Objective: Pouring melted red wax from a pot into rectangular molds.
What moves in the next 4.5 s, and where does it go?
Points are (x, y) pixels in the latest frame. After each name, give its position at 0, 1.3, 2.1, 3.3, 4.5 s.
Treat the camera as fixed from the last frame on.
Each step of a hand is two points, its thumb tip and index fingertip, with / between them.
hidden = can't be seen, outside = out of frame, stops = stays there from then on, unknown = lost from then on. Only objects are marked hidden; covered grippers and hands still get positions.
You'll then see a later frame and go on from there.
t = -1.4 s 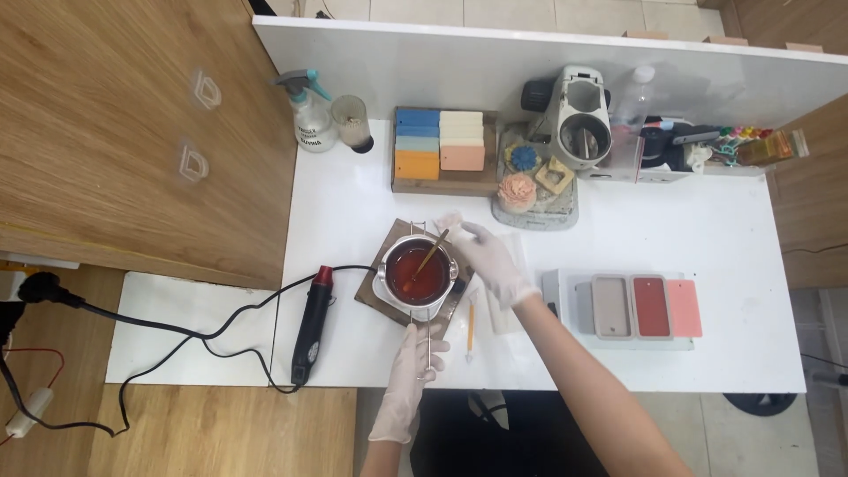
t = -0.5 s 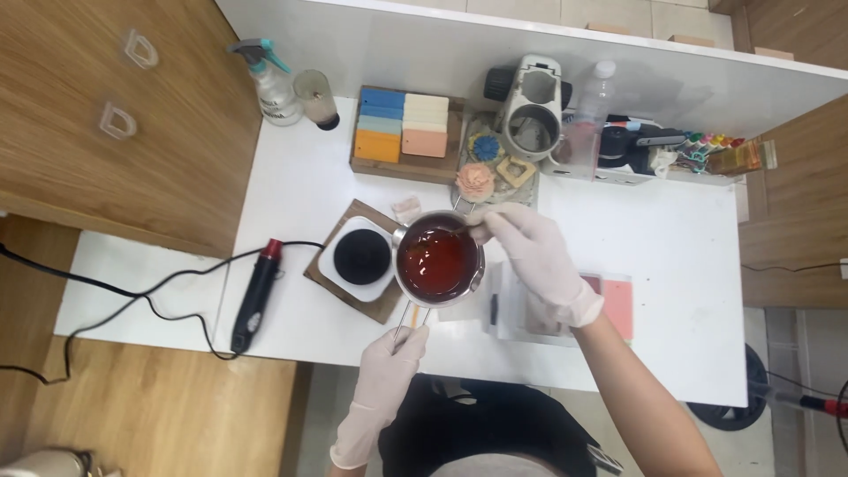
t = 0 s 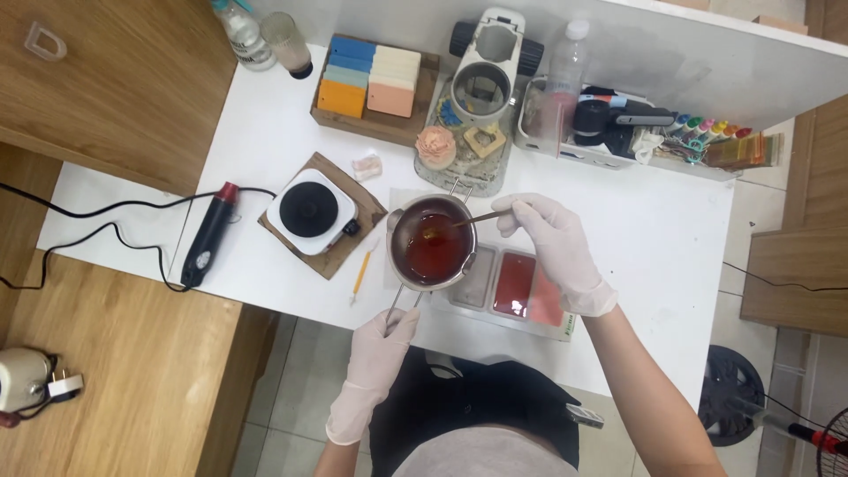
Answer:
steel melting pot with wire handle: (433, 242) (440, 258) stops
gold stirring spoon: (466, 221) (470, 245) (472, 247) (477, 248) (484, 251)
right hand: (519, 207)/(497, 209) (519, 234)/(496, 235) (521, 238)/(499, 238) (525, 240)/(504, 241) (533, 243)/(510, 242)

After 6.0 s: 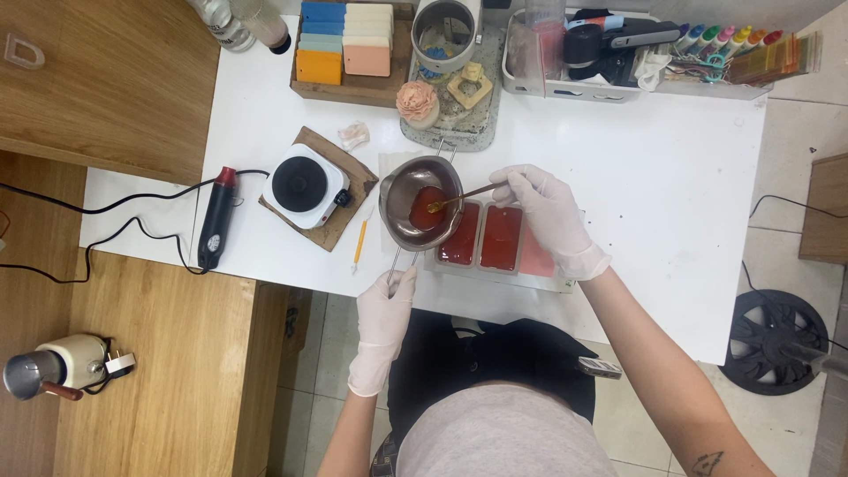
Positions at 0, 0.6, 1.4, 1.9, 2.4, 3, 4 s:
steel melting pot with wire handle: (421, 203) (412, 201) (381, 191) (342, 179) (286, 165) (293, 162) (281, 150)
gold stirring spoon: (465, 195) (459, 195) (416, 186) (370, 175) (308, 158) (313, 154) (299, 143)
left hand: (412, 273)/(414, 282) (410, 272)/(412, 290) (394, 260)/(393, 281) (366, 246)/(366, 265) (330, 229)/(332, 243) (336, 226)/(337, 238) (297, 199)/(268, 184)
right hand: (514, 177)/(494, 181) (506, 177)/(486, 181) (460, 170)/(446, 170) (485, 156)/(473, 153) (560, 146)/(553, 136) (549, 147)/(541, 140) (572, 188)/(566, 180)

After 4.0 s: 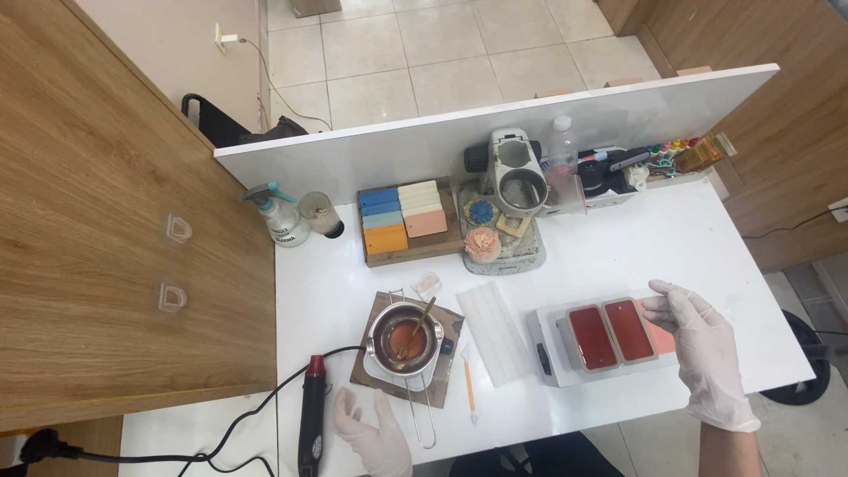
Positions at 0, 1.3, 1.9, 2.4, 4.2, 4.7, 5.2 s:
orange sculpting tool with white tips: (469, 384) (469, 384) (451, 399) (436, 397) (459, 349) (463, 349) (516, 327)
left hand: (382, 395)/(343, 393) (468, 406)/(438, 398) (473, 433)/(450, 429) (454, 426)/(429, 419) (472, 384)/(455, 363) (475, 384)/(458, 364) (543, 372)/(524, 349)
right hand: (673, 292)/(652, 287) (711, 262)/(687, 262) (700, 242)/(678, 242) (745, 277)/(721, 277) unknown

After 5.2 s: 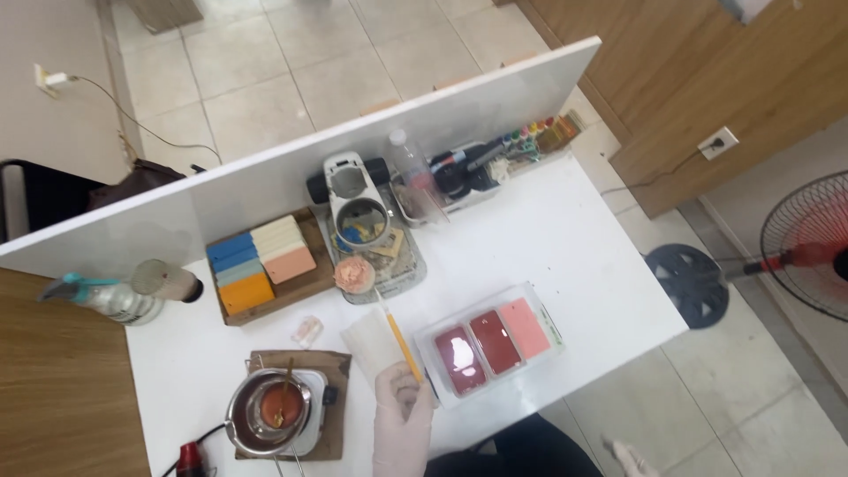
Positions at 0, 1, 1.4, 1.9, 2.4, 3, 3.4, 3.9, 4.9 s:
orange sculpting tool with white tips: (403, 346) (670, 307) (604, 277) (541, 250) (480, 266) (467, 276) (463, 275) (479, 277) (503, 298)
left hand: (430, 389)/(413, 367) (393, 372)/(403, 369) (361, 322)/(386, 318) (381, 294)/(415, 304) (390, 287)/(427, 302) (400, 289)/(438, 309) (402, 293)/(436, 313) (401, 297)/(434, 311) (375, 314)/(407, 316)

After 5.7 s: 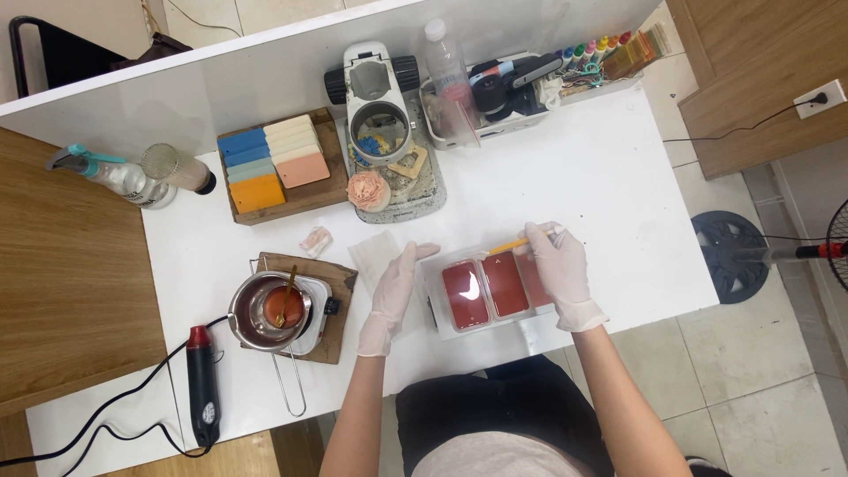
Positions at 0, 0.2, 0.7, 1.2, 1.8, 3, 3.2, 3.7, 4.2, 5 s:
orange sculpting tool with white tips: (517, 244) (517, 243) (517, 241) (515, 245) (514, 251) (533, 261) (517, 257) (370, 279) (358, 301) (336, 339)
left hand: (410, 244)/(439, 252) (410, 244)/(438, 253) (410, 244)/(438, 252) (411, 244)/(439, 254) (431, 244)/(456, 254) (385, 256)/(422, 258) (344, 286)/(376, 276) (297, 354)/(314, 346) (310, 344)/(339, 344) (310, 349)/(340, 348)
right hand: (531, 227)/(523, 237) (530, 226)/(523, 237) (530, 226)/(523, 237) (528, 230)/(523, 239) (528, 234)/(521, 243) (554, 231)/(547, 251) (535, 226)/(527, 248) (386, 267)/(376, 275) (347, 303)/(353, 304) (349, 350)/(323, 331)

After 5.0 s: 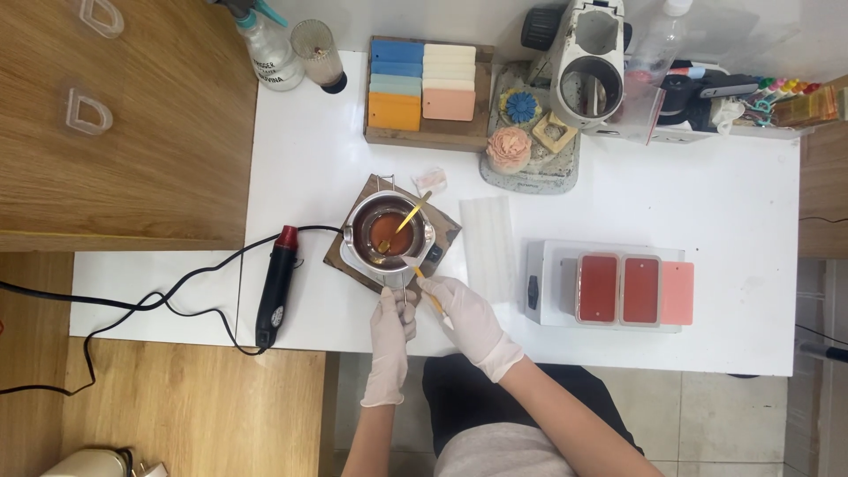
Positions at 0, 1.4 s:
orange sculpting tool with white tips: (429, 291) (705, 228)
left hand: (385, 290)/(413, 299) (342, 380)/(330, 380)
right hand: (437, 307)/(421, 280) (698, 255)/(690, 241)

